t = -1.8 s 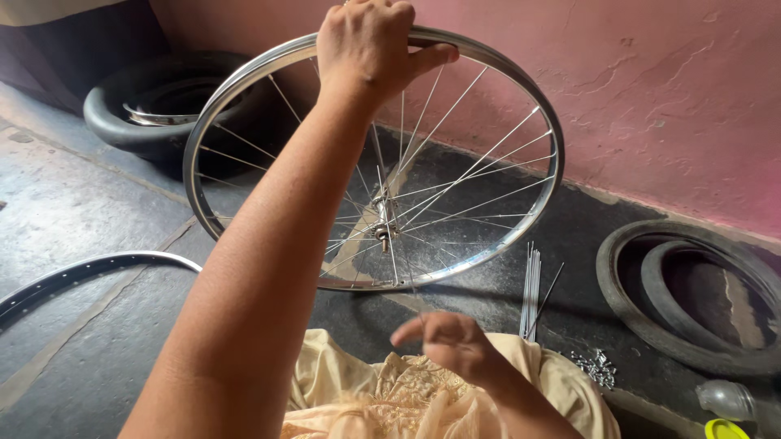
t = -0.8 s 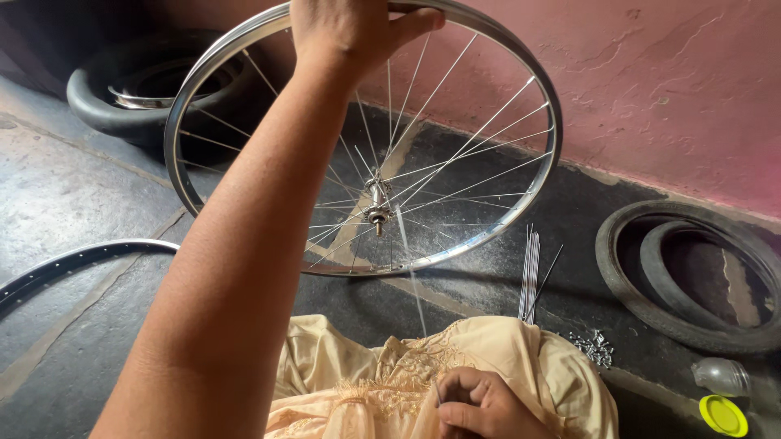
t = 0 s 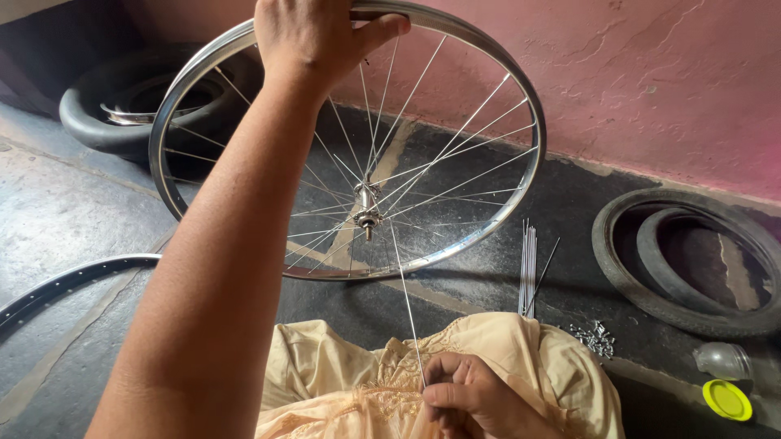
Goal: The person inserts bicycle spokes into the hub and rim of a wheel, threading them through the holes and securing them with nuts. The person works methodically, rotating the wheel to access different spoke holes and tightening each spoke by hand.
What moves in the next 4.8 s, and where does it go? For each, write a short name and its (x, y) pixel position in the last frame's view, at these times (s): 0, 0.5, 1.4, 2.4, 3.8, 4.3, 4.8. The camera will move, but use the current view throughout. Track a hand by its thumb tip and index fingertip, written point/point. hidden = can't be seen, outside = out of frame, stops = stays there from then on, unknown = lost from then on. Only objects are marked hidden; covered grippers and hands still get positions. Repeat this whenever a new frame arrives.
silver spoked bicycle wheel: (351, 146) (350, 145) (351, 147) (347, 148) hidden (357, 152) (336, 161)
thin metal spoke: (408, 305) (404, 271) (407, 280) (408, 272) hidden hidden hidden
thin metal spoke: (542, 277) (542, 277) (542, 277) (542, 277) (549, 276) (549, 281) (471, 282)
right hand: (429, 391)/(429, 387) (427, 336)/(422, 334) (433, 346)/(423, 343) (437, 336)/(427, 332) (520, 306)/(527, 314) (522, 304)/(528, 310) (490, 363)/(485, 363)

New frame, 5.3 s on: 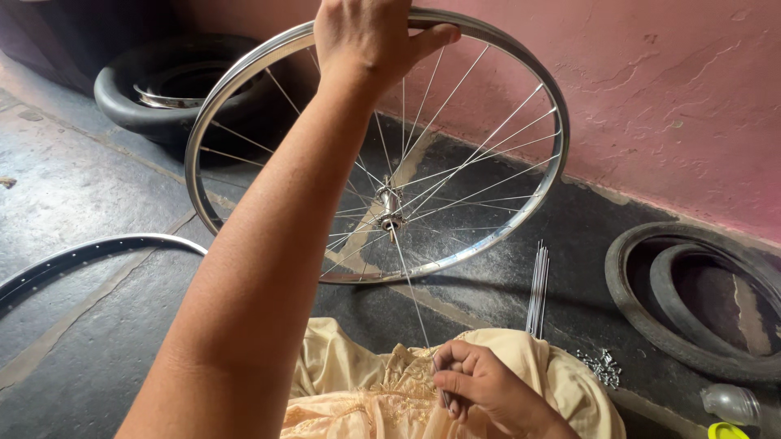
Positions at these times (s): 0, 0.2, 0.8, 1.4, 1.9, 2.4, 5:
thin metal spoke: (412, 296) (411, 301) (413, 273) (415, 259) (417, 254) (405, 235) hidden
left hand: (455, 34)/(412, 11) (453, 36)/(414, 16) (454, 34)/(401, 16) (452, 34)/(401, 9) (453, 33)/outside (448, 32)/(400, 5) (471, 31)/(434, 14)
right hand: (436, 376)/(436, 374) (433, 378)/(433, 376) (431, 306)/(424, 303) (441, 291)/(431, 287) (444, 288)/(433, 283) (451, 281)/(486, 235) (425, 399)/(426, 387)

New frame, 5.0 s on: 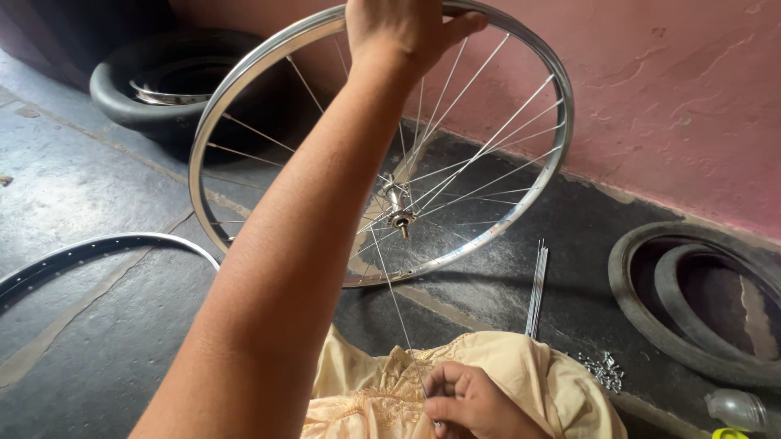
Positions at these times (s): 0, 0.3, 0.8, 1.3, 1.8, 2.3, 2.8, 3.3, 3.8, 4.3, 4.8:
silver spoked bicycle wheel: (383, 146) (380, 144) (379, 143) (379, 143) (379, 143) (378, 142) (383, 142) (424, 142) (475, 140) (450, 153) (431, 137)
thin metal spoke: (395, 305) (396, 304) (375, 293) (372, 279) (370, 274) (369, 270) (393, 228) (393, 228) hidden hidden hidden
right hand: (430, 409)/(430, 396) (410, 389)/(414, 379) (373, 351)/(377, 346) (364, 339)/(368, 334) (362, 336)/(365, 331) (361, 330)/(364, 326) (460, 277)/(462, 262) (517, 317)/(529, 315) (517, 323)/(532, 313) (520, 328)/(526, 322) (533, 324)/(532, 320)

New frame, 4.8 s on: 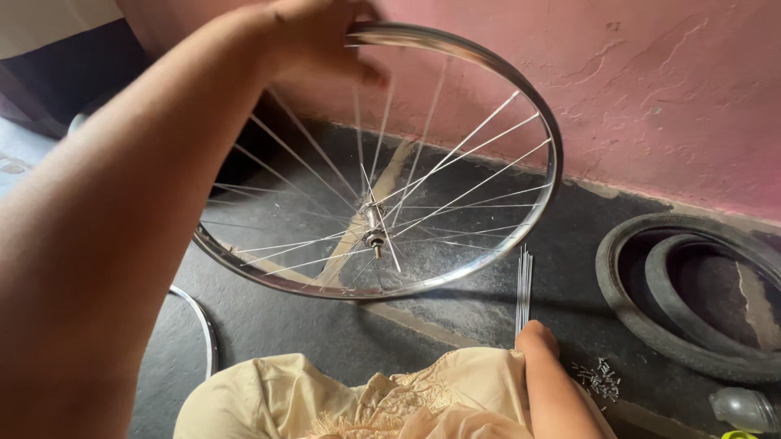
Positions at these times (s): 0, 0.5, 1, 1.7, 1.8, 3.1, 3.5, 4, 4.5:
silver spoked bicycle wheel: (370, 165) (363, 164) (352, 166) (330, 173) (328, 173) (313, 174) (314, 174) (319, 170) (335, 166)
thin metal spoke: hidden hidden hidden (530, 275) (510, 274) (380, 281) (361, 248) (350, 242) hidden
left hand: (377, 81)/(363, 36) (357, 99)/(361, 35) (350, 100)/(354, 31) (313, 103)/(307, 33) (308, 103)/(303, 32) (301, 104)/(296, 27) (300, 101)/(297, 29) (310, 101)/(309, 27) (339, 97)/(329, 54)
right hand: (523, 338)/(524, 333) (523, 336)/(527, 332) (520, 329)/(527, 329) (521, 315)/(518, 311) (515, 332)/(508, 320) (417, 319)/(402, 308) (415, 279)/(421, 255) (360, 266)/(399, 227) (356, 271)/(385, 233)

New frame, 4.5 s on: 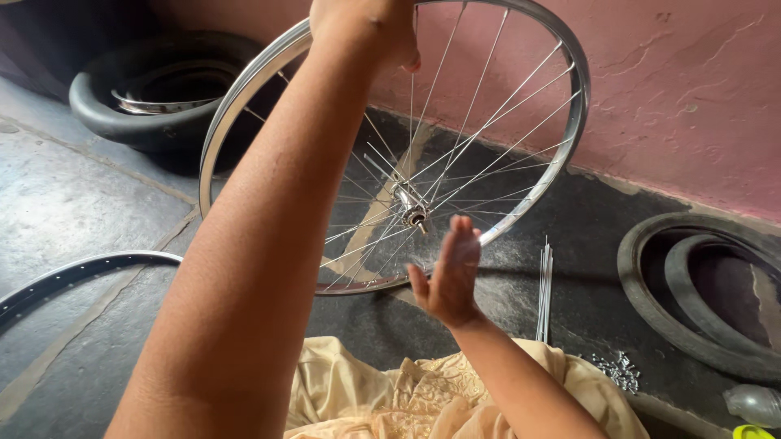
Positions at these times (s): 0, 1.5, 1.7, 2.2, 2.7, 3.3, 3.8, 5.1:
thin metal spoke: hidden (555, 289) (614, 253) (429, 318) (417, 307) (411, 272) (408, 261) hidden
left hand: (411, 71)/(404, 23) (423, 72)/(425, 13) (419, 72)/(423, 10) (407, 70)/(413, 1) (402, 69)/outside (403, 69)/outside (403, 67)/outside (421, 63)/outside
right hand: (409, 257)/(450, 220) (543, 309)/(546, 318) (568, 284)/(567, 285) (450, 400)/(439, 376) (443, 393)/(428, 366) (428, 321)/(415, 303) (424, 309)/(416, 288) (543, 328)/(546, 333)

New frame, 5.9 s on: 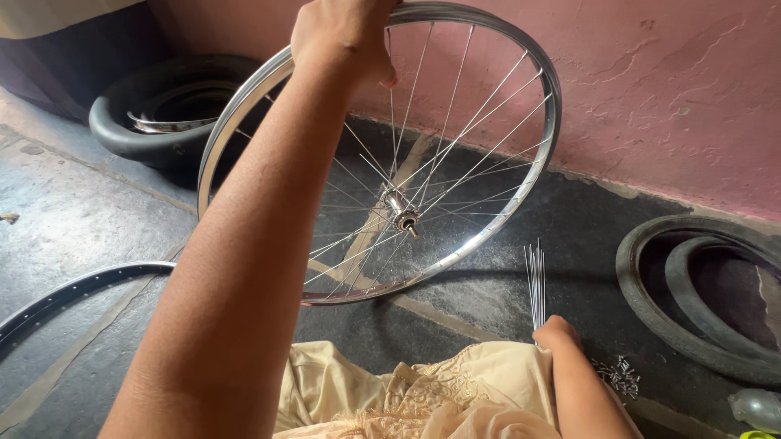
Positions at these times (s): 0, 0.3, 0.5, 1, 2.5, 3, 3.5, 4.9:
thin metal spoke: hidden (539, 290) (565, 259) (404, 306) (403, 305) (404, 284) (406, 282) (389, 229)
left hand: (388, 83)/(397, 8) (388, 83)/(394, 8) (380, 84)/(388, 16) (387, 82)/(394, 12) (380, 81)/(384, 7) (381, 80)/(385, 9) (381, 80)/(385, 5) (380, 85)/(384, 19)
right hand: (536, 332)/(543, 326) (523, 318)/(521, 319) (538, 301)/(536, 298) (429, 389)/(422, 384) (411, 354)/(408, 351) (414, 320)/(409, 317) (419, 323)/(412, 319) (403, 292)/(410, 263)

